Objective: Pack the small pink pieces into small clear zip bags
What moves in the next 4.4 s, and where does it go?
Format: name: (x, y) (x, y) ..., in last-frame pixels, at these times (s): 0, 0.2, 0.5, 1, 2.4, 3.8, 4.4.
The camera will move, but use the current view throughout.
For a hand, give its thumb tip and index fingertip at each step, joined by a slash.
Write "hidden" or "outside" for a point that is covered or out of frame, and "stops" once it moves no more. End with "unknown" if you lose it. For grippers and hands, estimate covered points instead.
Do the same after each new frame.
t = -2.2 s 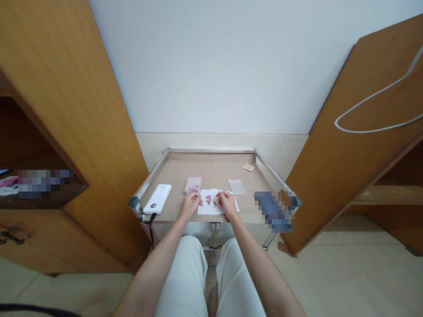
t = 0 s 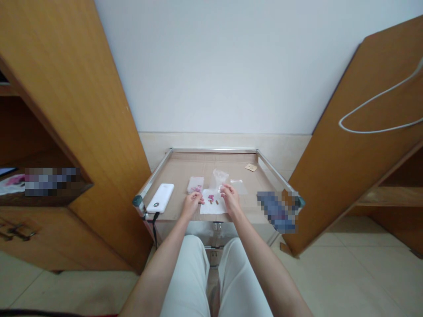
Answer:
small clear zip bag: (220, 180) (218, 183) (217, 185) (215, 190) (215, 196) stops
left hand: (202, 195)/(202, 198) (201, 194)/(202, 198) (204, 189)/(200, 183) (207, 191)/(207, 186) (213, 195)/(215, 199) (216, 199)/(216, 201) (219, 202)/(218, 200)
right hand: (223, 189)/(224, 186) (220, 194)/(220, 192) (220, 195)/(219, 194) (219, 196)/(217, 198) (217, 197)/(215, 197) (216, 198)/(217, 196) (217, 197)/(217, 200)

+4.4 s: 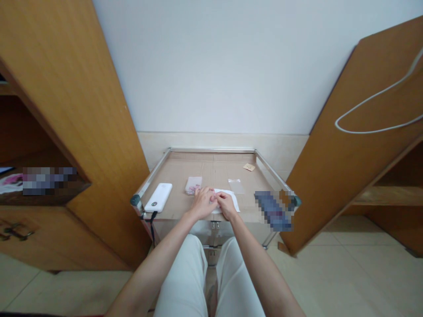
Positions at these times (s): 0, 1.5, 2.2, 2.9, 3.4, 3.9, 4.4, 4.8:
small clear zip bag: (213, 196) (209, 195) (208, 196) (206, 196) stops
left hand: (216, 201)/(215, 199) (212, 201)/(209, 186) (211, 201)/(207, 189) (207, 201)/(203, 191) (206, 200)/(199, 189) stops
right hand: (214, 196)/(214, 199) (214, 195)/(214, 196) (214, 195)/(213, 196) (216, 193)/(214, 193) (214, 189)/(213, 191) (212, 195)/(208, 197) (210, 187)/(210, 187) (209, 187)/(207, 189)

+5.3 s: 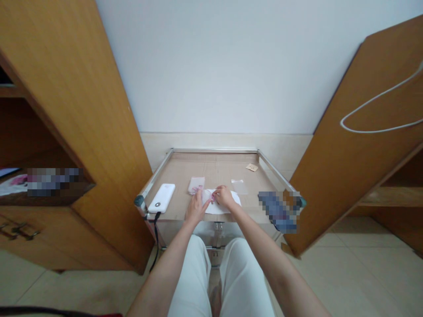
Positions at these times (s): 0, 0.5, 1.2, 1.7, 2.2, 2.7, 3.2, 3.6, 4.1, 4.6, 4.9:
right hand: (214, 194)/(212, 195) (215, 192)/(213, 193) (213, 190)/(211, 192) (214, 194)/(213, 196) (215, 195)/(213, 195) (215, 192)/(214, 193) (209, 189)/(209, 192) (215, 191)/(214, 199) (215, 195)/(214, 195) (208, 188)/(207, 190) (215, 196)/(213, 198)

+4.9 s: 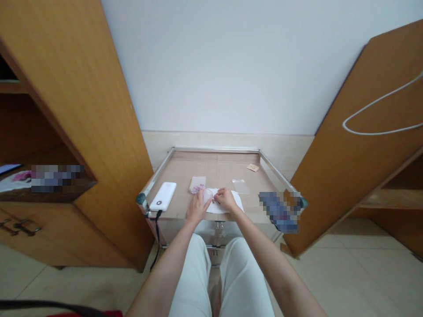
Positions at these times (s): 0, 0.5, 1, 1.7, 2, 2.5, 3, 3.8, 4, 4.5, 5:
small clear zip bag: (208, 195) (208, 195) (208, 195) (208, 195) (209, 195) (209, 195) (212, 195) (211, 201) (211, 202) stops
left hand: (210, 199)/(205, 189) (210, 199)/(204, 190) (211, 199)/(204, 190) (211, 199)/(205, 190) (210, 199)/(205, 190) (210, 197)/(205, 187) (213, 192)/(210, 187) (210, 192)/(210, 195) stops
right hand: (216, 195)/(214, 197) (217, 191)/(216, 191) (218, 193)/(217, 195) (217, 186)/(215, 189) (216, 188)/(214, 191) (215, 193)/(213, 195) (220, 190)/(218, 195) (219, 191)/(219, 198) (217, 192)/(218, 197) (218, 192)/(220, 198) (216, 194)/(216, 199)

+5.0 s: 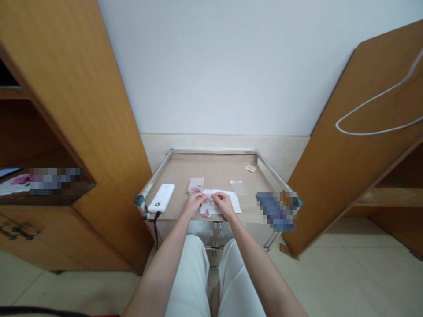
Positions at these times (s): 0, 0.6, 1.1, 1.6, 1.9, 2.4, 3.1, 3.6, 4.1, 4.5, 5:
small clear zip bag: (208, 206) (209, 208) (209, 208) (210, 208) (210, 208) (209, 209) (210, 209) (209, 206) (208, 202) (209, 199) (208, 196)
small pink pieces: (206, 214) (208, 216) (208, 216) (208, 216) (209, 216) (208, 216) (209, 216) (207, 214) (205, 208) (204, 205) (204, 202)
left hand: (208, 196)/(208, 197) (210, 198)/(210, 199) (210, 198)/(209, 199) (211, 199)/(210, 200) (211, 199)/(210, 200) (210, 197)/(209, 200) (211, 199)/(210, 201) (209, 197)/(208, 199) (206, 194)/(207, 195) (208, 195)/(205, 193) (208, 198)/(204, 189)

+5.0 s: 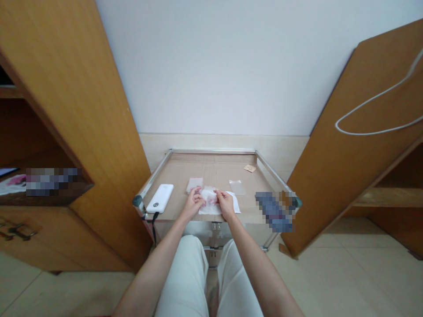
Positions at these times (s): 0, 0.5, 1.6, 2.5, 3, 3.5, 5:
small clear zip bag: (207, 196) (203, 189) hidden (195, 186) stops
small clear zip bag: (237, 188) (237, 188) (237, 188) (237, 188) (237, 188) (235, 184) (215, 190)
small pink pieces: (203, 203) (202, 197) hidden (196, 192) (196, 192) (196, 192) hidden
left hand: (206, 199)/(203, 190) (199, 193)/(200, 190) unknown
right hand: (217, 190)/(213, 194) (218, 189)/(214, 191) (216, 190)/(213, 192) (215, 190)/(213, 192) (223, 187)/(222, 186) (237, 190)/(238, 189) (217, 199)/(215, 199)

